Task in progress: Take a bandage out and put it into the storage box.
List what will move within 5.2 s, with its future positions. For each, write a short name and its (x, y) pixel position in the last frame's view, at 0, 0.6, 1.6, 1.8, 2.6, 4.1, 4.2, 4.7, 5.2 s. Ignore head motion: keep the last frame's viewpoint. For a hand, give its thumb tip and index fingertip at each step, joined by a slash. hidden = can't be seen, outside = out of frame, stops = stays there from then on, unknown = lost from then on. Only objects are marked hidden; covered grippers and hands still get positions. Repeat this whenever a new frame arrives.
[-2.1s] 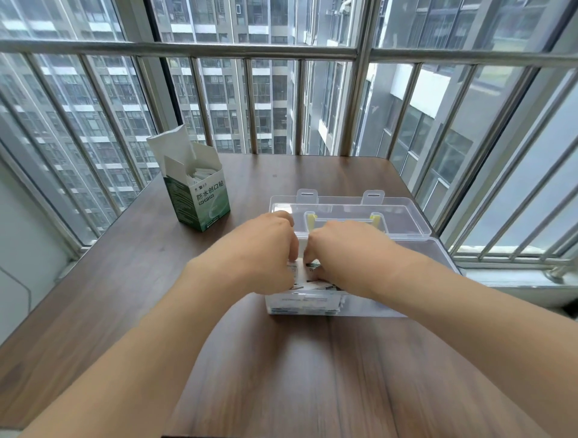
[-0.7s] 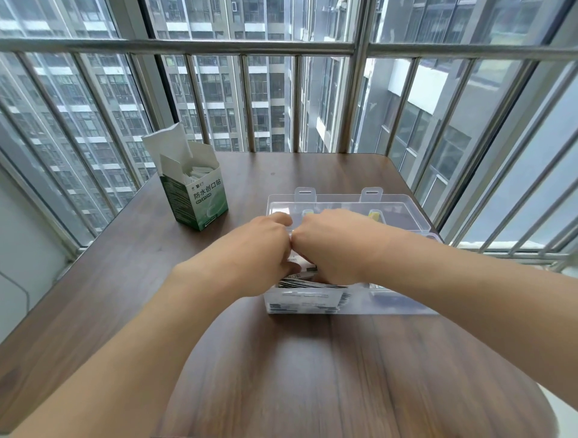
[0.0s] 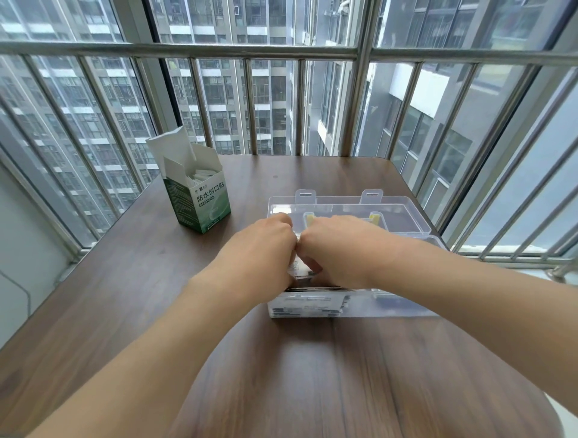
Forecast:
clear plastic storage box: (359, 266) (359, 266) (359, 266) (359, 266) (368, 281) (359, 285) stops
stack of white and dark green bandages: (305, 275) (311, 277) (308, 279) (310, 281) (308, 285) (310, 280) (309, 276) (299, 283) (297, 284)
left hand: (290, 275)/(285, 265) (297, 268)/(295, 247) (320, 273)/(303, 263) (322, 266)/(307, 284) (297, 274)/(309, 282) (269, 265)/(302, 273) (271, 261)/(304, 269) (272, 268)/(297, 265) (275, 271)/(302, 271)
right hand: (307, 269)/(318, 265) (313, 286)/(326, 281) (330, 285)/(335, 289) (325, 285)/(324, 294) (337, 315)/(339, 309) (340, 293)/(340, 293) (332, 296)/(334, 296) (309, 290)/(305, 295) (311, 285)/(299, 292)

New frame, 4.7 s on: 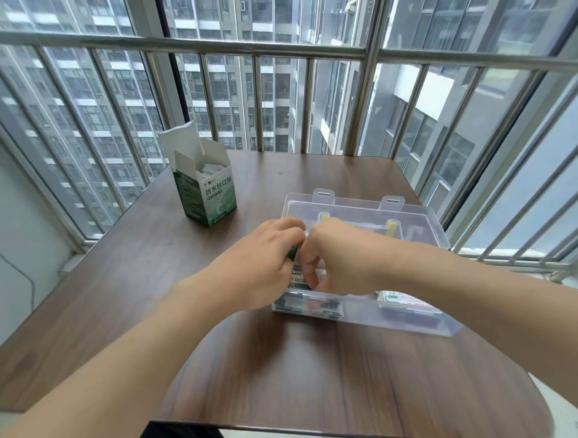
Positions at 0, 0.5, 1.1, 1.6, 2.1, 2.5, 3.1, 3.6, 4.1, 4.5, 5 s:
stack of white and dark green bandages: (304, 275) (302, 276) (311, 268) (300, 264) (305, 266) (306, 264) (318, 266) (312, 270) (301, 274) (311, 273) (299, 260)
left hand: (279, 260)/(302, 258) (281, 263)/(307, 265) (292, 246)/(305, 248) (288, 273)/(301, 254) (303, 278)/(301, 258) (301, 277)/(299, 253) (309, 286)/(300, 284) (303, 287)/(303, 274) (301, 285)/(299, 264) (308, 279)/(301, 266) (305, 282)/(291, 262)
right hand: (314, 283)/(309, 288) (316, 278)/(304, 284) (320, 271)/(323, 267) (306, 270)/(302, 263) (311, 269)/(315, 264) (310, 270)/(302, 259) (313, 252)/(300, 230) (316, 272)/(304, 252) (312, 267)/(301, 259) (298, 266)/(294, 245) (293, 276)/(269, 236)

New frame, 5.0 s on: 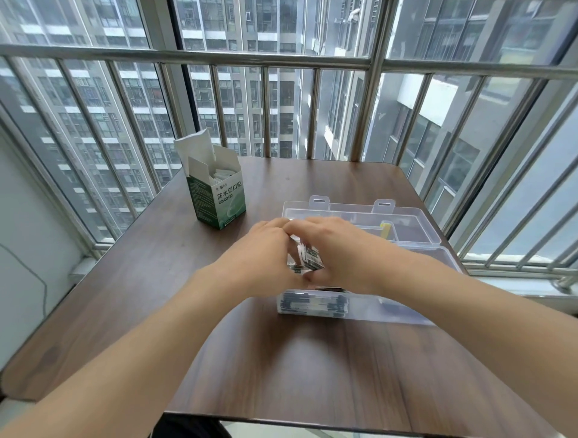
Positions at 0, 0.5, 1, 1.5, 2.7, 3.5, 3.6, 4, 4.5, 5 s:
stack of white and dark green bandages: (308, 261) (303, 261) (309, 263) (324, 266) (324, 267) (323, 266) (323, 267) (323, 269) (322, 269) (323, 261)
left hand: (314, 283)/(301, 263) (298, 272)/(288, 258) (301, 276)/(304, 258) (299, 273)/(301, 253) (313, 266)/(297, 251) (317, 277)/(300, 254) (315, 278)/(299, 255) (313, 275)/(303, 252) (309, 273)/(303, 250) (307, 268)/(302, 247)
right hand: (302, 277)/(280, 238) (309, 274)/(280, 224) (317, 273)/(282, 223) (358, 280)/(363, 262) (350, 288)/(354, 278) (323, 288)/(341, 279) (320, 290)/(340, 278) (315, 300)/(335, 286) (314, 299)/(335, 287) (314, 307)/(330, 290)

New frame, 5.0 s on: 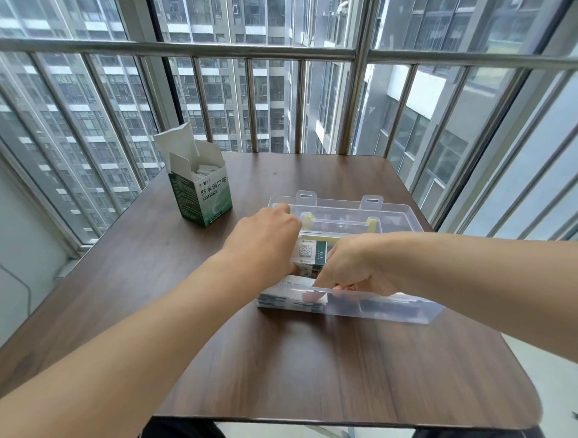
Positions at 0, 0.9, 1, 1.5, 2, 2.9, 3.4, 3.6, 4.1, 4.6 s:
green and white bandage carton: (200, 187) (200, 187) (200, 187) (200, 187) (200, 187) (200, 187) (202, 187) (199, 182) (194, 162) (186, 156)
stack of white and dark green bandages: (309, 256) (307, 258) (308, 259) (298, 257) (292, 255) (302, 270) stops
bunch of assorted wrapped bandages: hidden hidden hidden hidden hidden hidden hidden (199, 180) (206, 173) (213, 166)
left hand: (294, 264)/(287, 242) (297, 264)/(289, 244) (296, 266)/(289, 245) (291, 260)/(291, 254) (289, 263)/(290, 251) (250, 167)/(239, 163) (223, 198)/(174, 165) (213, 208)/(191, 170) (217, 197)/(192, 158) (198, 185)/(175, 136)
right hand: (300, 302)/(317, 284) (313, 290)/(305, 275) (315, 290)/(308, 284) (315, 277)/(316, 287) (314, 268)/(317, 277) (289, 198)/(292, 205) (224, 154)/(210, 154) (215, 162)/(203, 157) (217, 176)/(216, 171) (236, 157)/(219, 156)

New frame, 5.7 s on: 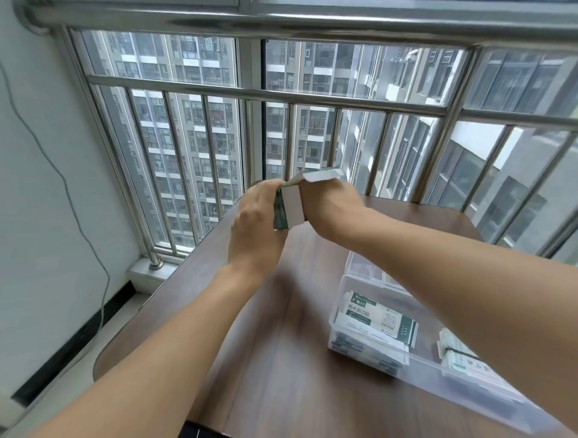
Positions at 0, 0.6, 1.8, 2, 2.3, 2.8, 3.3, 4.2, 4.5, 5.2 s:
green and white bandage carton: (292, 202) (300, 199) (298, 232) stops
bunch of assorted wrapped bandages: hidden hidden (368, 200) (381, 206) (382, 207) (431, 257) (425, 254) (421, 254) (419, 253) (491, 230)
left hand: (283, 222)/(282, 184) (286, 221)/(290, 182) (317, 249)/(278, 219) (299, 216)/(261, 195) (416, 205)/(422, 208) (443, 282)/(451, 263) (426, 253)/(434, 238) (426, 260)/(421, 237) (407, 237)/(411, 235) (391, 237)/(411, 235)
right hand: (313, 200)/(291, 189) (320, 204)/(307, 187) (382, 228)/(379, 235) (396, 236)/(390, 241) (388, 252)/(380, 254) (414, 250)/(423, 225) (431, 255)/(437, 257) (443, 259)/(444, 241) (446, 249)/(444, 246) (511, 224)/(516, 208)

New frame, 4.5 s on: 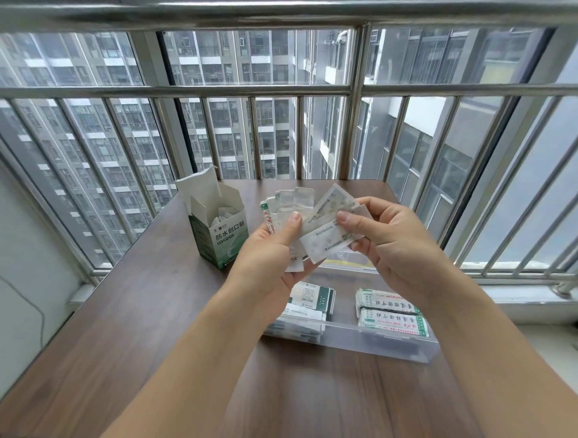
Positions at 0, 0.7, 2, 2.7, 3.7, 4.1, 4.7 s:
bunch of assorted wrapped bandages: (316, 228) (361, 195) (307, 229) (307, 247) (312, 245) (310, 242) (311, 237)
left hand: (303, 215)/(311, 211) (290, 217)/(304, 212) (308, 220)/(323, 215) (309, 200)/(334, 223) (316, 241)/(321, 240) (295, 219)/(310, 230) (294, 221)/(297, 230)
right hand: (336, 220)/(335, 217) (370, 188)/(369, 173) (287, 253)/(317, 250) (301, 272)/(323, 257) (315, 257)/(327, 219) (307, 244)/(309, 222) (312, 240)/(311, 215)

